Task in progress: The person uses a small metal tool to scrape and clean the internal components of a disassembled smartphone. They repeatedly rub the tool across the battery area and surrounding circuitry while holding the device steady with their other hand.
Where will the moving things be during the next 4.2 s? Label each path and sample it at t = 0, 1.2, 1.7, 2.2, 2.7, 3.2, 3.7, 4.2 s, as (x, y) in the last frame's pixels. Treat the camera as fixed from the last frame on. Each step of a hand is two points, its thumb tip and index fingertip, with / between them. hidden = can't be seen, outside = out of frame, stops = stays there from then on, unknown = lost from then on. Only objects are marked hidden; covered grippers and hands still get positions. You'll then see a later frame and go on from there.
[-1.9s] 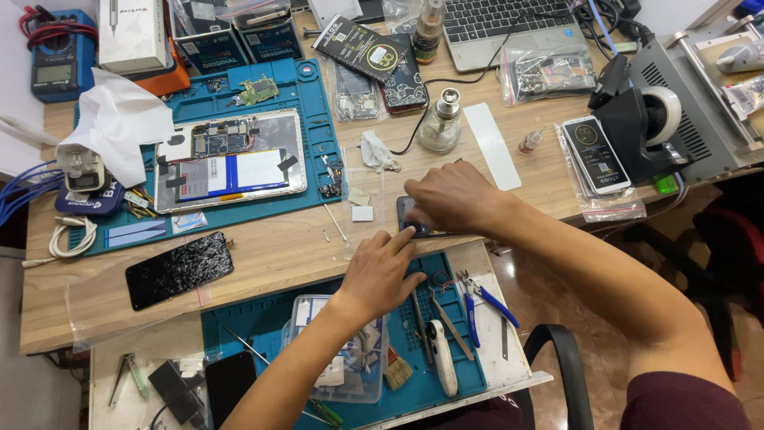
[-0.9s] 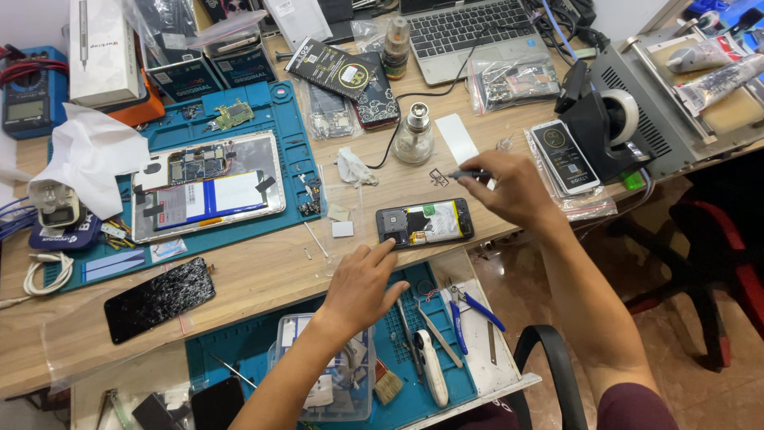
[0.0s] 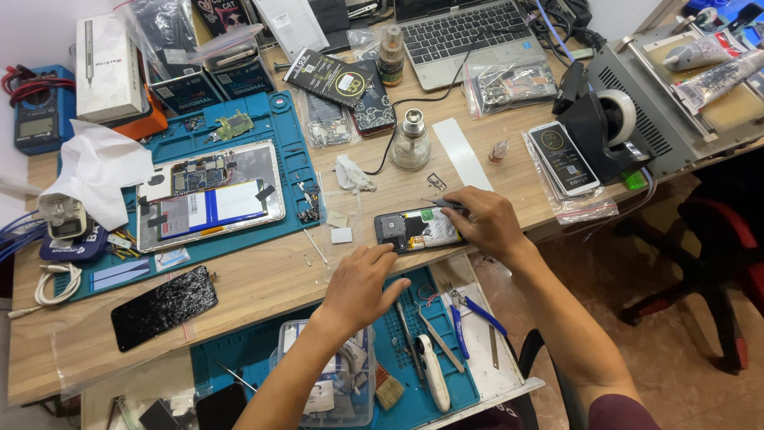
small gray precision screwdriver: (448, 204) (450, 203) (441, 224) (427, 235) (421, 236) (422, 237) (411, 225) (409, 227)
left hand: (406, 280)/(396, 256) (415, 223)/(398, 184) (404, 214)/(405, 217) (379, 221)/(384, 225) (382, 230)/(382, 230) (384, 234)/(383, 238) (375, 220)/(378, 222) (372, 216)/(375, 220)
right hand: (443, 208)/(442, 198) (446, 205)/(444, 196) (435, 228)/(434, 216) (425, 239)/(424, 227) (419, 240)/(417, 228) (422, 241)/(418, 228) (411, 231)/(408, 218) (407, 232)/(406, 219)

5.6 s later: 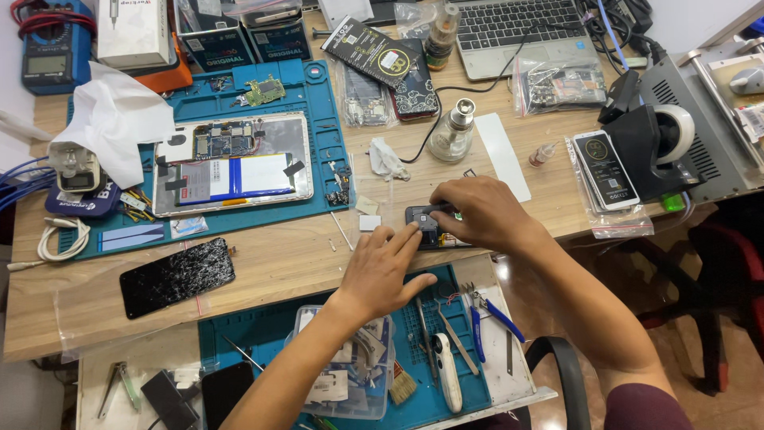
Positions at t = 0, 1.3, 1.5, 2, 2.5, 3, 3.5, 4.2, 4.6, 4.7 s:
small gray precision screwdriver: (443, 209) (417, 207) (418, 206) (418, 207) (418, 207) (419, 206) (496, 186) (471, 214) (461, 224) (462, 224)
left hand: (434, 276)/(419, 234) (435, 276)/(419, 237) (435, 276)/(420, 236) (436, 277)/(421, 237) (437, 276)/(422, 236) (438, 275)/(423, 237) (439, 274)/(423, 235) (423, 227)/(425, 215) (419, 225)/(422, 222) (416, 225)/(419, 221)
right hand: (436, 212)/(434, 202) (410, 212)/(419, 192) (409, 209)/(419, 188) (421, 210)/(421, 195) (416, 206)/(432, 195) (421, 216)/(414, 194) (489, 189)/(485, 180) (473, 220)/(471, 206) (463, 231)/(461, 215) (463, 230)/(462, 214)

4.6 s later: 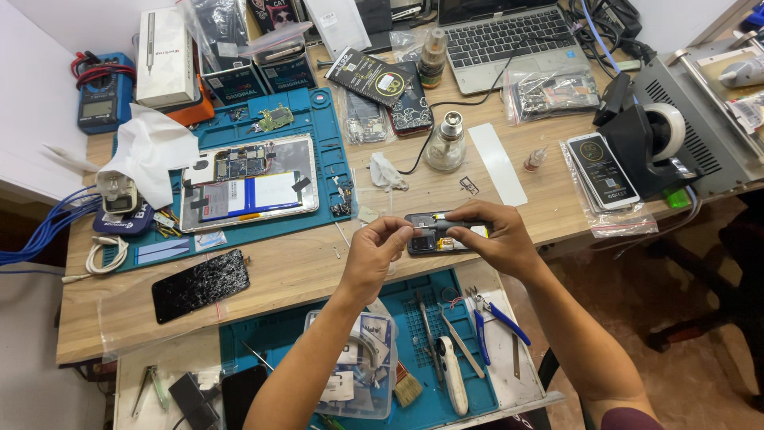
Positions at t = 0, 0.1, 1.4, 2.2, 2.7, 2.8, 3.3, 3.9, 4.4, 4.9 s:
small gray precision screwdriver: (449, 225) (449, 224) (447, 224) (431, 207) (423, 205) (423, 205) (418, 204) stops
left hand: (411, 228)/(414, 225) (408, 228)/(412, 224) (414, 223)/(414, 220) (430, 274)/(417, 237) stops
right hand: (451, 231)/(449, 216) (450, 230)/(448, 215) (443, 230)/(444, 217) (427, 212)/(427, 204) (422, 211)/(422, 201) (421, 210)/(421, 202) (400, 206)/(419, 195) (409, 204)/(396, 190) (404, 205)/(389, 184) (413, 205)/(412, 192)

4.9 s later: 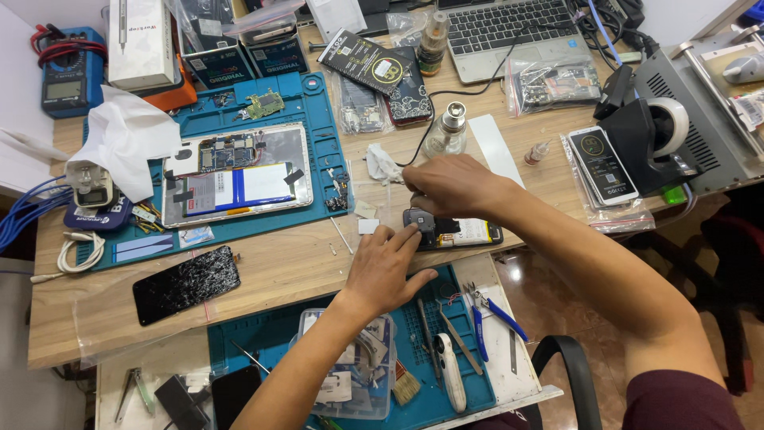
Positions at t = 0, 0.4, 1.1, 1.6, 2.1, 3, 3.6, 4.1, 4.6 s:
small gray precision screwdriver: (418, 195) (418, 196) (416, 198) hidden hidden (459, 187) (449, 222) (449, 227) (456, 223)
left hand: (434, 271)/(419, 236) (434, 270)/(419, 235) (433, 270)/(420, 236) (434, 271)/(421, 236) (433, 271)/(421, 236) (430, 249)/(418, 226) (406, 219)/(408, 221) (409, 227)/(411, 226) (401, 249)/(405, 231)
right hand: (415, 199)/(414, 186) (416, 204)/(408, 182) (415, 203)/(414, 186) (412, 203)/(421, 184) (408, 205)/(419, 185) (451, 191)/(448, 179) (445, 225)/(442, 215) (452, 232)/(448, 220) (455, 227)/(452, 215)

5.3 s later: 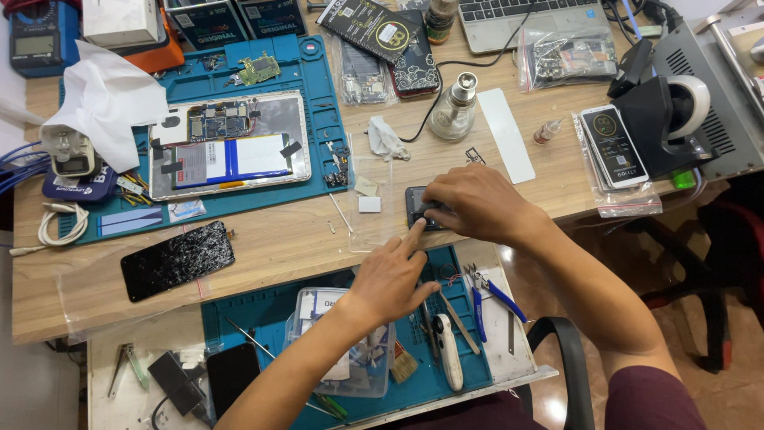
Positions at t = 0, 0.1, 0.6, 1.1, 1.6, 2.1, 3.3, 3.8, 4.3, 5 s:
small gray precision screwdriver: (433, 205) (433, 206) hidden hidden hidden hidden (518, 177) (472, 215) (453, 219) (458, 217)
left hand: (437, 286)/(419, 262) (438, 284)/(419, 260) (439, 282)/(420, 260) (437, 283)/(418, 262) (438, 282)/(416, 262) (439, 281)/(419, 260) (443, 278)/(422, 259) (416, 216)/(424, 211) (409, 216)/(414, 212) (412, 212)/(419, 206)
right hand: (431, 209)/(426, 201) (431, 210)/(425, 200) (411, 218)/(420, 194) (420, 205)/(396, 193) (406, 207)/(430, 192) (419, 219)/(411, 190) (509, 179)/(510, 171) (474, 221)/(472, 208) (456, 223)/(454, 209) (459, 218)/(457, 208)

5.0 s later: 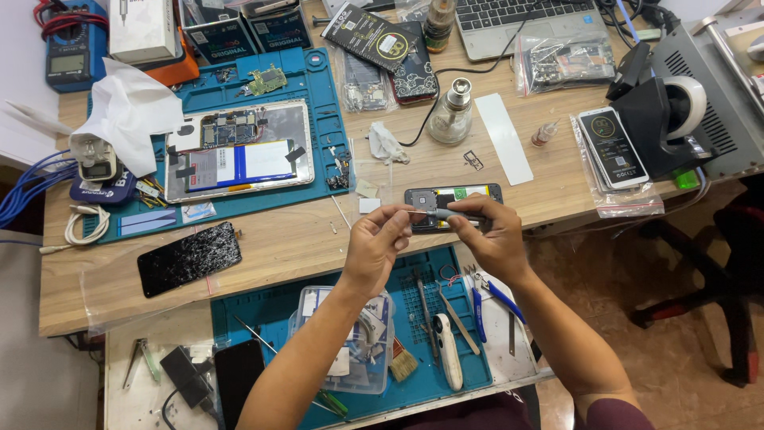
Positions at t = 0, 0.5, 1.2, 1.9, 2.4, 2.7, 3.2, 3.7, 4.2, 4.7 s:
small gray precision screwdriver: (451, 215) (444, 224) hidden hidden (429, 220) (422, 217) (420, 216) (421, 218) (515, 156) (492, 172)
left hand: (406, 211)/(414, 206) (400, 241)/(415, 225) (403, 240)/(416, 226) (401, 242)/(415, 229) (404, 243)/(417, 226) stops
right hand: (451, 217)/(450, 207) (447, 227)/(446, 221) (427, 220)/(441, 218) (421, 216)/(436, 208) (436, 228)/(416, 198) (425, 225)/(430, 202) (423, 221)/(441, 210) (427, 228)/(420, 209) (502, 162)/(502, 150) (488, 178)/(489, 168)

